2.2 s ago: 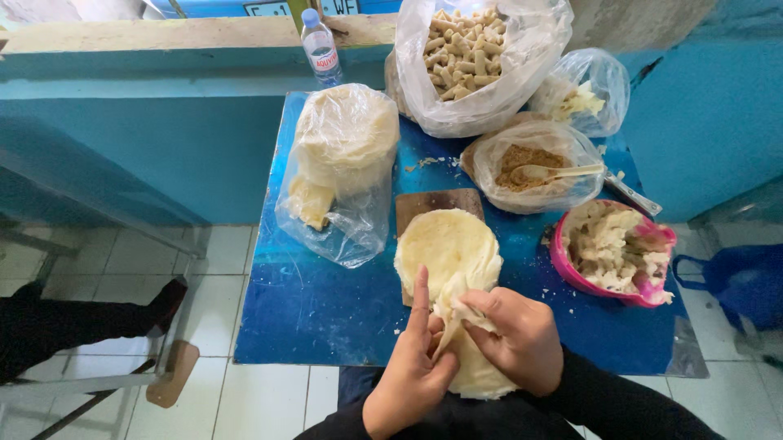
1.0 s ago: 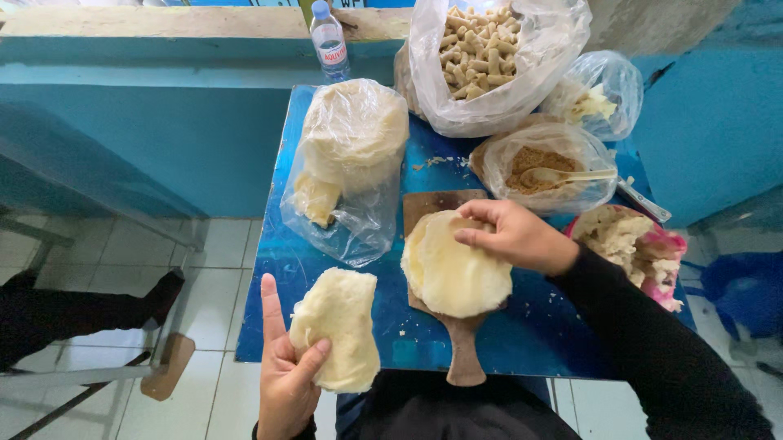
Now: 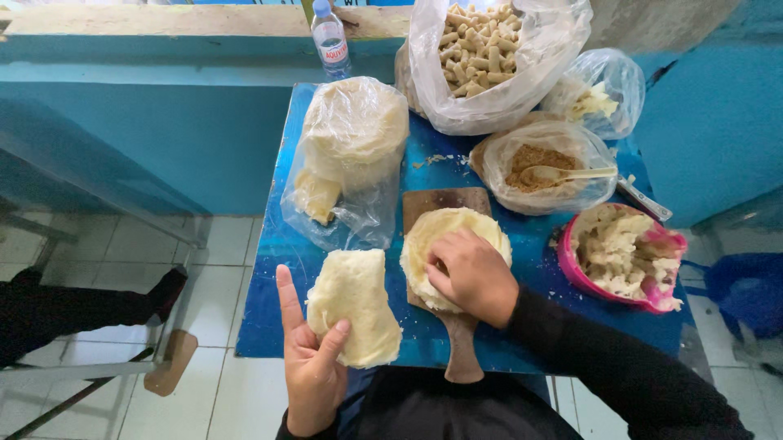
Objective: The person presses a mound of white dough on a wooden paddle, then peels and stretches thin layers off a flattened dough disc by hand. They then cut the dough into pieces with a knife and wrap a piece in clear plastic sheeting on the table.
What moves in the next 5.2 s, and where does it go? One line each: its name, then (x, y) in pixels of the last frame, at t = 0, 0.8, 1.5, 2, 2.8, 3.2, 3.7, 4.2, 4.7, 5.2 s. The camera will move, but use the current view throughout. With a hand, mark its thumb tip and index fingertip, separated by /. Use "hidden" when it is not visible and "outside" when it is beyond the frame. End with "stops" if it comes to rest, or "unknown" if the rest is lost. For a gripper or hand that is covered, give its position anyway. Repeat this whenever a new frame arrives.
thin dough wrapper: hidden hidden hidden hidden hidden hidden hidden (481, 350) (484, 315) (489, 275)
thin dough wrapper: (355, 307) (437, 272) (468, 296) (456, 301) (459, 314) (472, 323) (472, 332) (477, 361) (419, 343) (330, 329)
left hand: (344, 325)/(283, 270) (419, 311)/(382, 237) (452, 325)/(395, 249) (437, 310)/(398, 252) (428, 310)/(400, 255) (457, 315)/(422, 263) (454, 313)/(443, 292) (437, 319)/(480, 319) (388, 313)/(399, 318) (297, 314)/(310, 298)
right hand: (427, 271)/(436, 265) (457, 339)/(453, 317) (487, 276)/(483, 278) (457, 314)/(459, 283) (483, 293)/(466, 270) (489, 279)/(490, 278) (496, 288)/(493, 286) (475, 333)/(485, 320) (534, 264)/(538, 265) (500, 245)/(491, 231)

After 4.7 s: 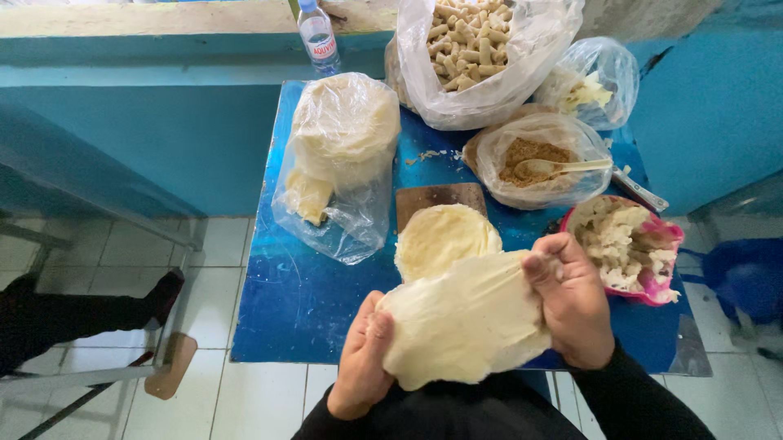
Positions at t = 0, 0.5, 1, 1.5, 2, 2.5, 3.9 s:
thin dough wrapper: (480, 313) (480, 272) (443, 255) (444, 214) stops
thin dough wrapper: (416, 342) (325, 331) (325, 335) (376, 289) (437, 251) (435, 261) (444, 275)
left hand: (384, 313)/(396, 317) (292, 317)/(304, 299) (301, 313)/(314, 301) (356, 291)/(381, 271) (423, 265)/(415, 248) (430, 265)/(424, 260) (422, 249)/(426, 255)
right hand: (529, 259)/(533, 259) (494, 241)/(485, 226) (457, 234)/(441, 205) (441, 255)/(430, 244) (458, 239)/(434, 242) (448, 254)/(440, 252) (445, 246)/(437, 250)

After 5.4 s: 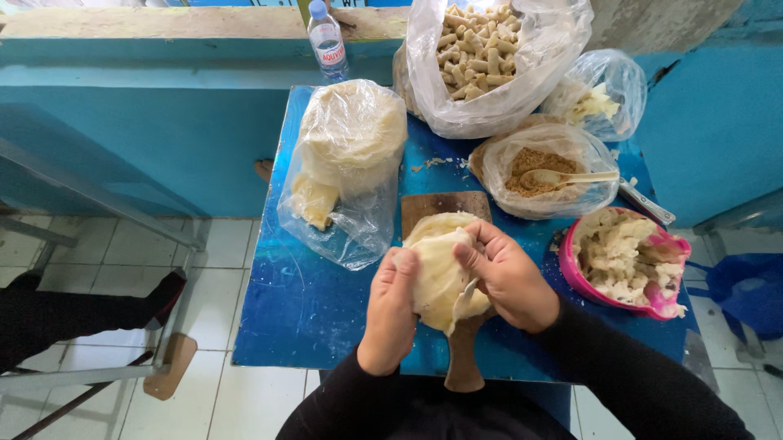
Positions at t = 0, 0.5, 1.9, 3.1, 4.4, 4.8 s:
thin dough wrapper: (445, 266) (459, 257) (448, 263) hidden hidden hidden
thin dough wrapper: (438, 288) (370, 290) (370, 284) (449, 264) (450, 263) (458, 262)
left hand: (407, 251)/(425, 255) (321, 269)/(350, 252) (353, 261)/(358, 251) (428, 250)/(426, 263) (423, 253)/(419, 228) (424, 251)/(420, 226)
right hand: (460, 244)/(455, 245) (527, 200)/(521, 204) (460, 249)/(458, 213) (484, 241)/(466, 249) (473, 254)/(478, 250) (496, 241)/(501, 234)

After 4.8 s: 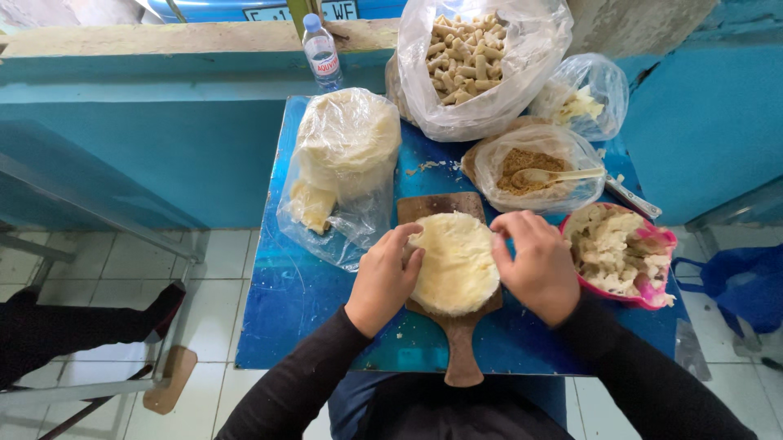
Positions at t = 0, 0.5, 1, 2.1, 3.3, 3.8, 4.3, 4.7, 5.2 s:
wooden paddle board: (456, 321) (456, 321) (456, 321) (451, 324) (469, 314) stops
kitchen knife: (630, 197) (630, 197) (623, 195) (672, 268) (442, 329) (446, 327) (534, 267) (536, 253) (543, 230)
left hand: (421, 251)/(417, 227) (422, 256)/(419, 226) (464, 275)/(471, 248) (448, 249)/(442, 231) (447, 235)/(433, 223) (445, 236)/(426, 211) (493, 291)/(494, 232) (498, 292)/(501, 237) (479, 279)/(484, 230)
right hand: (490, 240)/(494, 232) (536, 218)/(538, 199) (613, 197)/(623, 181) (648, 271)/(654, 277) (470, 356)/(480, 355) (478, 356)/(481, 356) (530, 311)/(517, 311) (527, 298)/(519, 293) (550, 282)/(543, 264)

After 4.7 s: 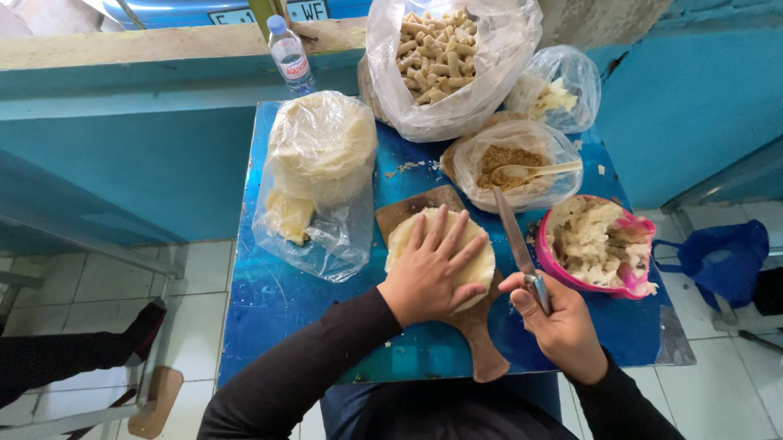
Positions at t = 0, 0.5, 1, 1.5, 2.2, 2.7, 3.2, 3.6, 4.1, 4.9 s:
kitchen knife: (520, 249) (525, 226) (456, 246) (449, 251) (446, 253) (450, 254) (449, 247) (444, 252) (448, 256) (448, 247)
left hand: (485, 291)/(485, 235) (465, 279)/(467, 229) (402, 250)/(446, 202) (399, 267)/(444, 223) (399, 272)/(443, 229) (402, 271)/(450, 217) (391, 253)/(434, 195) (399, 268)/(444, 212) (403, 270)/(443, 235) (403, 274)/(443, 244)
right hand: (514, 295)/(506, 290) (535, 278)/(528, 260) (486, 287)/(479, 249) (469, 287)/(460, 246) (466, 294)/(459, 250) (469, 292)/(464, 251) (472, 292)/(466, 251) (464, 292)/(457, 250) (466, 296)/(461, 253) (460, 274)/(452, 240)

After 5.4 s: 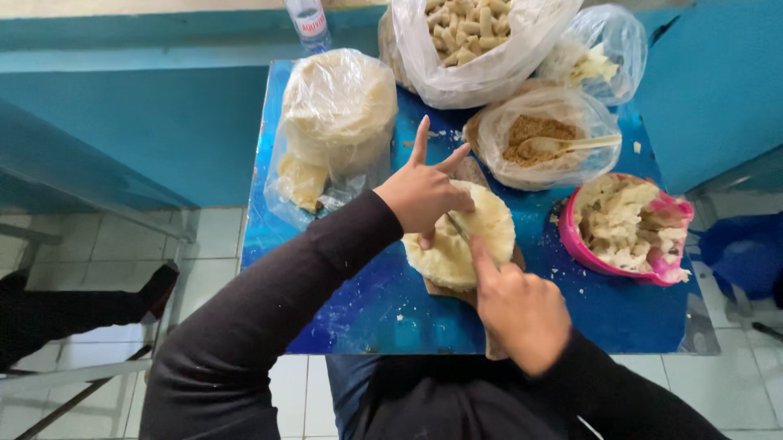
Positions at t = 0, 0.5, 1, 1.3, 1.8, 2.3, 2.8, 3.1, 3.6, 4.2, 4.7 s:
kitchen knife: (461, 230) (470, 242) (479, 245) (478, 233) (490, 246) (490, 245) (485, 243) (483, 244) (478, 234) (497, 246) (487, 253)
left hand: (420, 243)/(465, 213) (419, 243)/(466, 210) (426, 231)/(461, 203) (422, 235)/(462, 203) (422, 238)/(467, 205) (421, 241)/(469, 205) (439, 212)/(435, 193) (428, 210)/(421, 208) (460, 268)/(469, 251) (458, 262)/(446, 220) (456, 264)/(440, 220)
right hand: (492, 276)/(478, 236) (503, 299)/(494, 256) (513, 288)/(495, 243) (508, 261)/(503, 239) (503, 275)/(540, 283) (504, 283)/(536, 274) (510, 275)/(523, 271) (506, 280)/(518, 278) (499, 266)/(509, 261) (523, 290)/(527, 266) (515, 300)/(512, 266)

